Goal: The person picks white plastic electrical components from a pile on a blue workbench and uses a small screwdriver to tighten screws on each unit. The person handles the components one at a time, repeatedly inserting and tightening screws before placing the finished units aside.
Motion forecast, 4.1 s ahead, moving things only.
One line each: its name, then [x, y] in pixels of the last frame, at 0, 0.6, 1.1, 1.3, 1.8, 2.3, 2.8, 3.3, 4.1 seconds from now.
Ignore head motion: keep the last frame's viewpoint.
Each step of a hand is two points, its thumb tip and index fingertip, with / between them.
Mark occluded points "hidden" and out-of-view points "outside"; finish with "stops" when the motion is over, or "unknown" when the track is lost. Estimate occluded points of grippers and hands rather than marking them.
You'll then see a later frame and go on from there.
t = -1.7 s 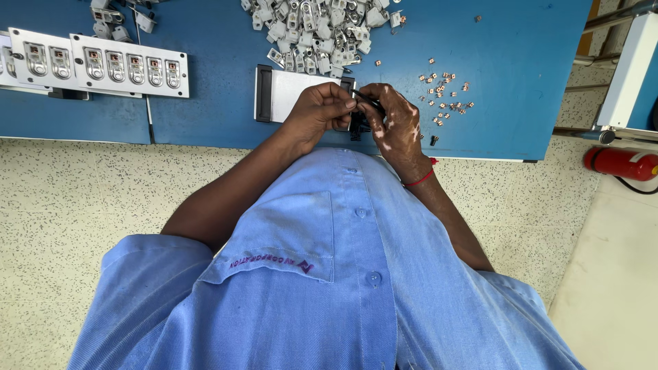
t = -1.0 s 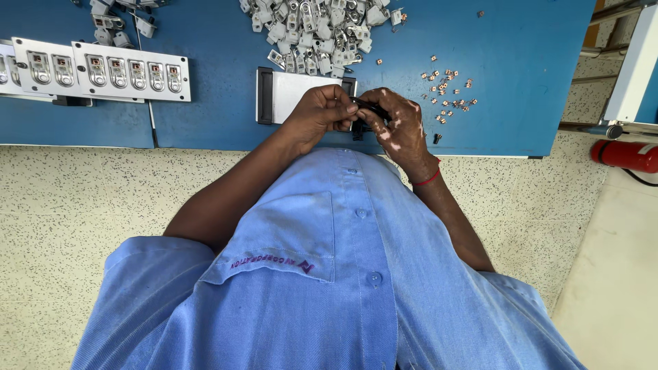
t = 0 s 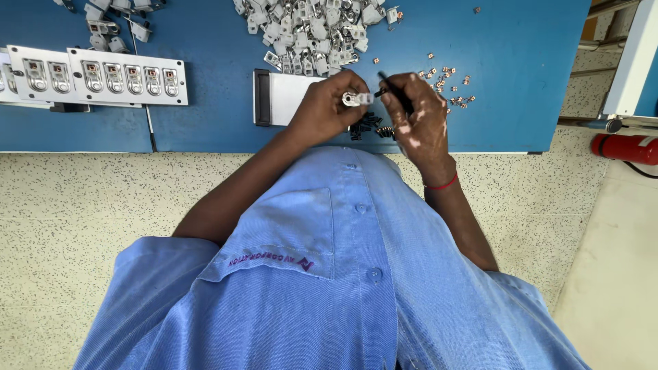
black tweezers: [396, 91] [421, 87] [397, 100] [391, 111] [414, 76] [390, 65] [430, 81] [399, 85] [369, 103]
white plastic electrical component: [357, 99] [355, 101] [355, 109] [341, 106] [243, 45] [179, 13] stops
left hand: [361, 110]/[360, 95] [366, 114]/[365, 97] [367, 121]/[371, 101] [358, 120]/[365, 102] [254, 49]/[254, 31] [358, 100]/[363, 92] [361, 104]/[374, 92] [352, 95]/[354, 89] [341, 105]/[341, 99]
right hand: [383, 91]/[387, 89] [418, 89]/[420, 83] [399, 103]/[397, 99] [385, 116]/[381, 114] [409, 73]/[405, 74] [384, 70]/[390, 61] [412, 83]/[419, 81] [379, 92]/[385, 85] [345, 104]/[356, 92]

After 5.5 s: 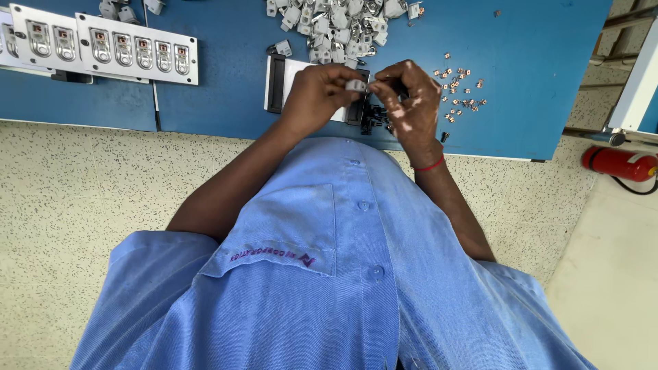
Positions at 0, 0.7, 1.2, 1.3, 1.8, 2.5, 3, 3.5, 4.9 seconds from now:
black tweezers: [397, 87] [411, 74] [400, 82] [418, 74] [459, 45] [482, 85] [496, 88] [442, 105] [402, 84]
white plastic electrical component: [355, 86] [363, 91] [340, 88] [301, 57] hidden hidden hidden hidden hidden
small black pin: hidden hidden hidden hidden hidden hidden hidden [416, 110] [384, 83]
left hand: [356, 95]/[359, 79] [363, 100]/[368, 83] [337, 93]/[343, 77] [299, 65]/[304, 47] [322, 79]/[336, 62] [374, 116]/[384, 117] [396, 118]/[396, 125] [408, 112]/[411, 106] [329, 77]/[319, 62]
right hand: [371, 81]/[380, 82] [415, 74]/[415, 68] [399, 95]/[400, 83] [415, 78]/[411, 71] [451, 58]/[460, 53] [467, 84]/[473, 89] [479, 88]/[485, 91] [423, 104]/[432, 101] [389, 84]/[393, 80]

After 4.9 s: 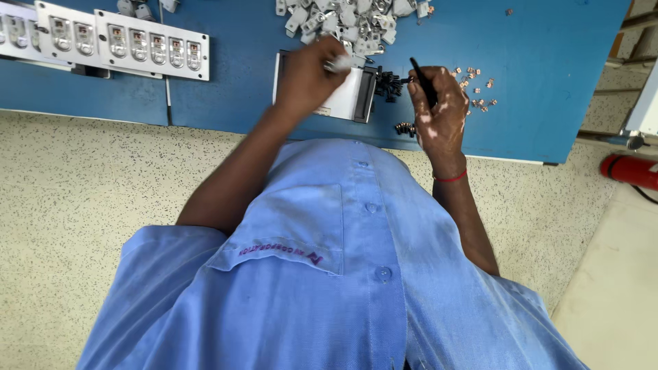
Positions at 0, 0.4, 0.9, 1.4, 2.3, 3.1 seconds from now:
black tweezers: [424, 82] [377, 135] [389, 130] [417, 121] [403, 107] [536, 101]
white plastic electrical component: [340, 64] [358, 130] [357, 141] [353, 129] [346, 111] [256, 11]
left hand: [349, 72]/[340, 56] [368, 141]/[371, 124] [365, 155]/[364, 137] [364, 137]/[362, 123] [345, 115]/[349, 103] [293, 57]/[291, 45]
right hand: [410, 82]/[414, 78] [366, 138]/[372, 134] [382, 143]/[384, 138] [405, 136]/[417, 111] [397, 109]/[396, 104] [530, 95]/[526, 94]

